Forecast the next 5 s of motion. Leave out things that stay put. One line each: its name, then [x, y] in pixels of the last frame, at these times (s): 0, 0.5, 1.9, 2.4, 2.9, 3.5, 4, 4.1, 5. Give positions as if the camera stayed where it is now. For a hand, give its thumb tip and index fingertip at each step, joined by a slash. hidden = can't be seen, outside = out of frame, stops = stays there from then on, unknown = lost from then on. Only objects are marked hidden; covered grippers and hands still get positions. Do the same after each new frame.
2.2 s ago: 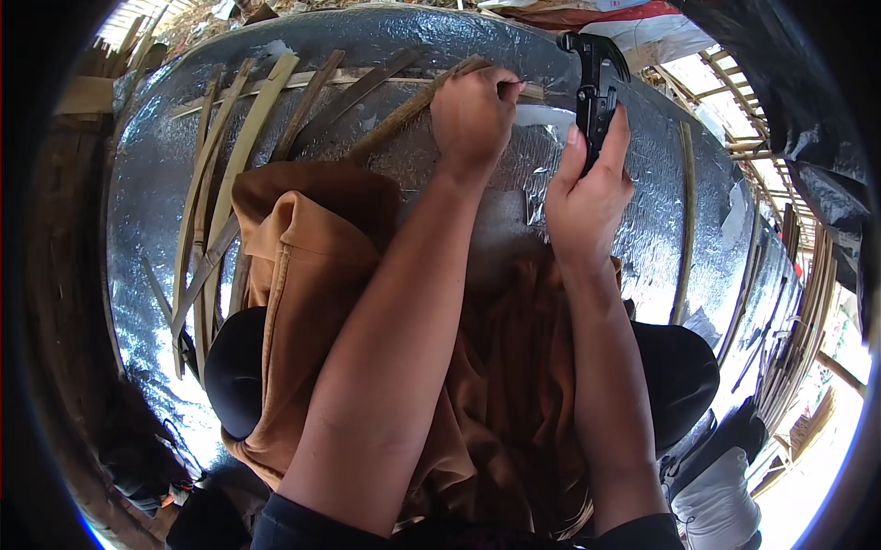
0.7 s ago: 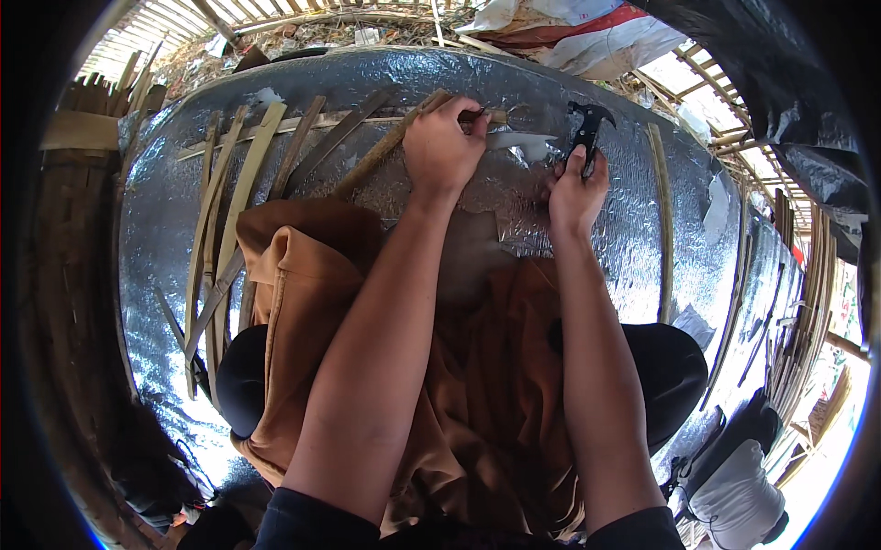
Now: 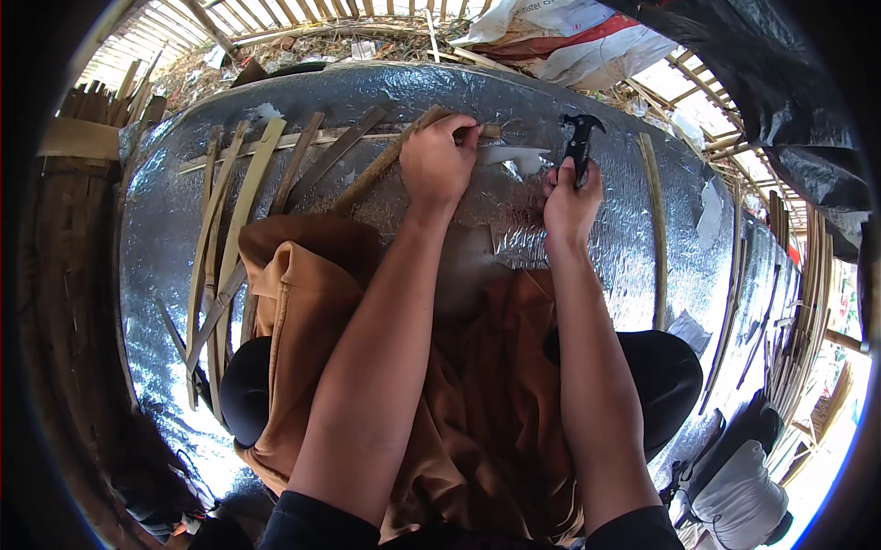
black multi-tool claw hammer: [580, 144] [522, 145] [503, 151] [507, 141] [535, 129] [513, 136] [570, 145] [564, 145] [554, 142]
left hand: [478, 127]/[470, 122] [478, 127]/[471, 123] [474, 127]/[467, 123] [477, 131]/[469, 127] [481, 129]/[470, 126] [478, 129]/[467, 126] [478, 129]/[467, 125] [478, 130]/[468, 125] [488, 150]/[473, 133]
right hand: [565, 158]/[570, 157] [520, 172]/[537, 144] [504, 184]/[523, 150] [508, 176]/[534, 139] [521, 165]/[554, 129] [506, 173]/[531, 139] [555, 162]/[564, 159] [555, 159]/[561, 157] [545, 158]/[556, 157]

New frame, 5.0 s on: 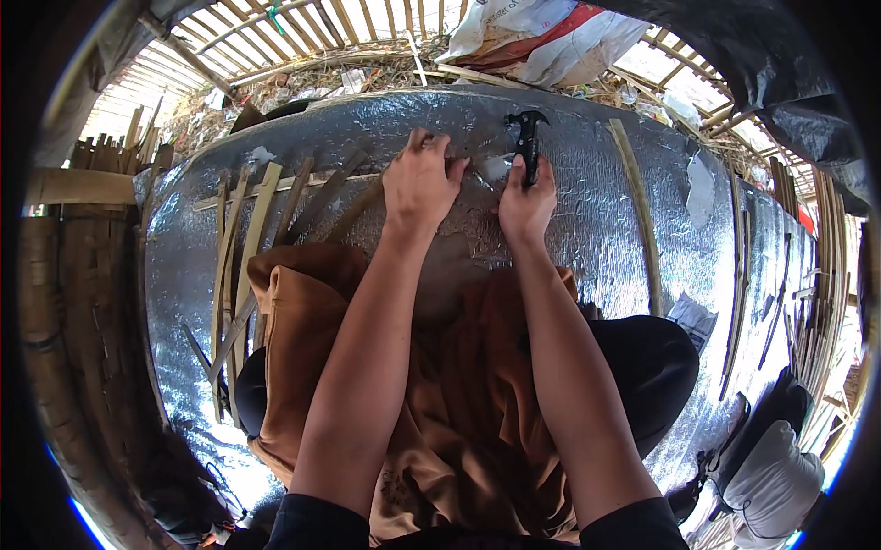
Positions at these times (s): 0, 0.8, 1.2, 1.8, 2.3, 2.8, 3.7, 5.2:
black multi-tool claw hammer: [527, 143] [578, 295] [588, 362] [732, 327] [714, 358] [704, 350] [687, 417] hidden
orange-brown hoodie: [429, 392] [429, 392] [415, 409] [437, 409] [466, 412] [456, 392] [469, 407] [469, 419]
left hand: [461, 161]/[446, 148] [274, 381]/[237, 365] [226, 369]/[222, 370] [200, 392]/[199, 394] [202, 437]/[187, 432] [512, 522]/[518, 519] [496, 539]/[507, 530] [637, 494]/[640, 480]
right hand: [519, 160]/[533, 158] [576, 329]/[599, 316] [580, 389]/[602, 383] [719, 350]/[735, 340] [707, 380]/[714, 373] [692, 371]/[704, 364] [673, 426]/[669, 415] [593, 462]/[595, 447]

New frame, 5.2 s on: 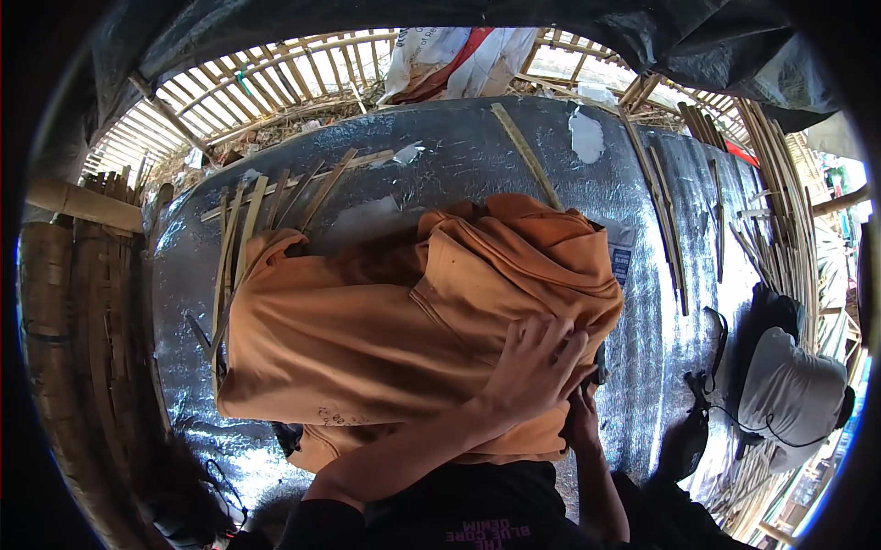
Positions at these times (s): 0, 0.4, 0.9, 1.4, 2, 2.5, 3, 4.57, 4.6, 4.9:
orange-brown hoodie: [420, 334] [424, 333] [426, 331] [425, 330] [427, 330] [426, 331] [424, 332] [438, 325] [439, 330] [425, 340]
dark smartphone: hidden [590, 389] [570, 410] [571, 417] hidden hidden hidden hidden hidden hidden
left hand: [587, 361]/[578, 339] [572, 359]/[569, 350] [567, 336]/[566, 335] [572, 340]/[571, 338] [583, 359]/[581, 353] [584, 397]/[585, 375] [599, 354]/[593, 324] [455, 342]/[437, 300] [416, 325]/[390, 284] [247, 356]/[241, 358]
right hand: [568, 393]/[566, 380] [572, 405]/[597, 363] [558, 442]/[580, 358] [549, 420]/[588, 371] [564, 370]/[589, 334] [581, 384]/[600, 344] [567, 376]/[591, 329] [610, 372]/[616, 348] [614, 372]/[617, 350] [592, 362]/[593, 355]

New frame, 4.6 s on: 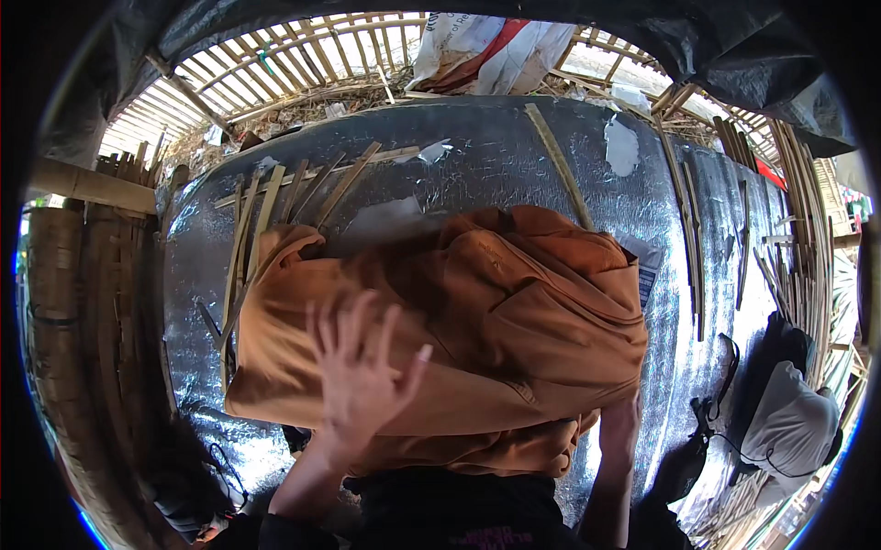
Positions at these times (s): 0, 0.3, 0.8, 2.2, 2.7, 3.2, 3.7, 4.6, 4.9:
black multi-tool claw hammer: hidden hidden hidden hidden hidden hidden hidden [636, 359] [685, 272]
orange-brown hoodie: [440, 341] [426, 345] [422, 346] [426, 349] [422, 359] [425, 351] stops
left hand: [418, 346]/[392, 304] [244, 363]/[239, 363] [235, 395]/[243, 393] [374, 280]/[370, 236] [448, 300]/[444, 268] [392, 188]/[387, 182] [395, 203]/[388, 186] [399, 204]/[390, 183] [406, 197]/[391, 172]
right hand: [615, 396]/[619, 372] [594, 382]/[595, 374] [593, 391]/[605, 365] [535, 383]/[591, 327] [591, 373]/[607, 357] [592, 371]/[611, 353] [594, 377]/[619, 367] [643, 367]/[629, 365] [668, 290]/[669, 292]

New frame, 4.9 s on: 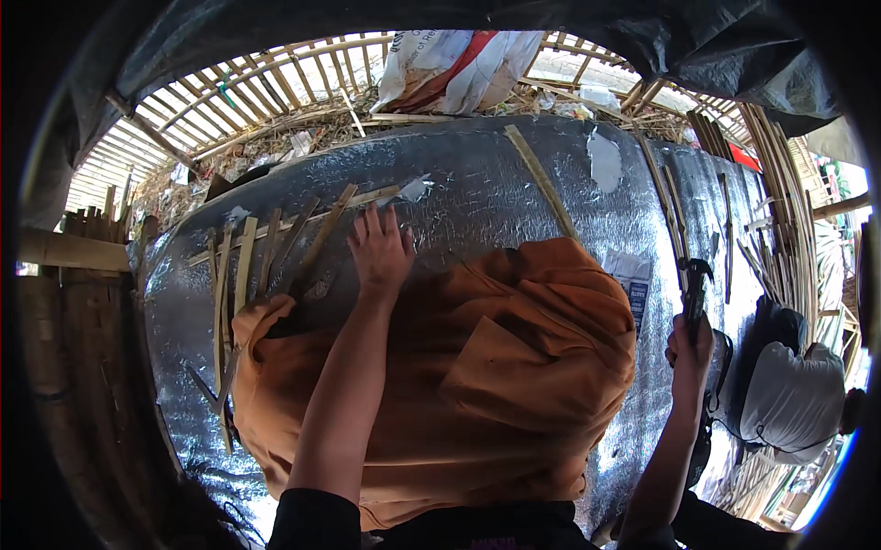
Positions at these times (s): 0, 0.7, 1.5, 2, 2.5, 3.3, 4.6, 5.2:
black multi-tool claw hammer: [694, 294] [414, 195] [411, 201] [408, 195] [411, 206] [410, 198] [410, 196] [409, 203]
left hand: [406, 235]/[387, 210] [419, 230]/[389, 193] [414, 229]/[387, 197] [409, 223]/[389, 193] [409, 227]/[390, 198] [408, 223]/[388, 194] [410, 222]/[388, 191] [409, 227]/[389, 198]
right hand: [678, 315]/[678, 315] [414, 215]/[430, 209] [410, 220]/[424, 212] stops

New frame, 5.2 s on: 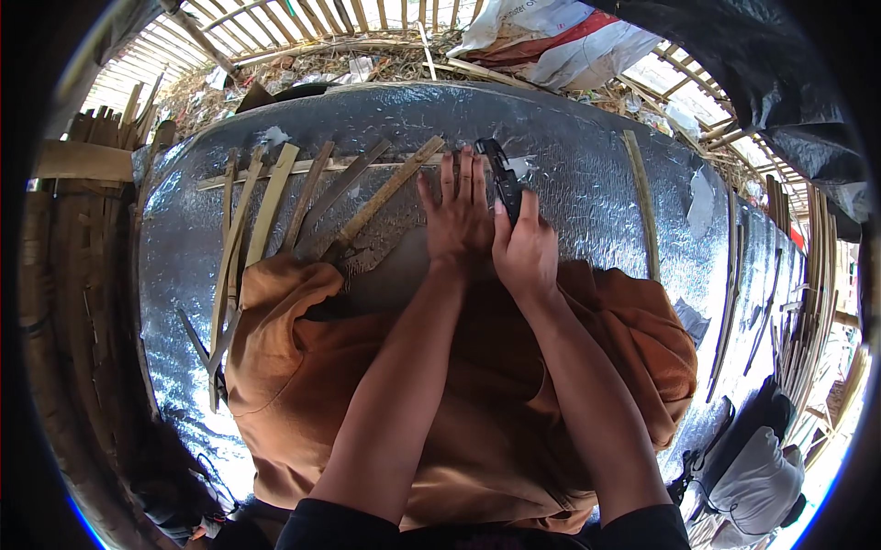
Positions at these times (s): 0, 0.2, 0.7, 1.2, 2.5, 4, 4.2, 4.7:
black multi-tool claw hammer: [504, 179] [498, 181] [504, 165] [537, 164] [510, 172] [497, 181] [476, 190] [482, 179]
left hand: [486, 201]/[472, 160] [484, 201]/[470, 159] [489, 196]/[473, 152] [482, 184]/[460, 139] [463, 160]/[463, 153] [466, 187]/[456, 156] [470, 187]/[457, 155] [467, 188]/[459, 164]
right hand: [497, 206]/[517, 192] [495, 207]/[514, 195] [500, 195]/[518, 185] [527, 179]/[534, 189] [506, 186]/[518, 195] [502, 199]/[521, 185] [499, 211]/[508, 191] [504, 211]/[513, 190]

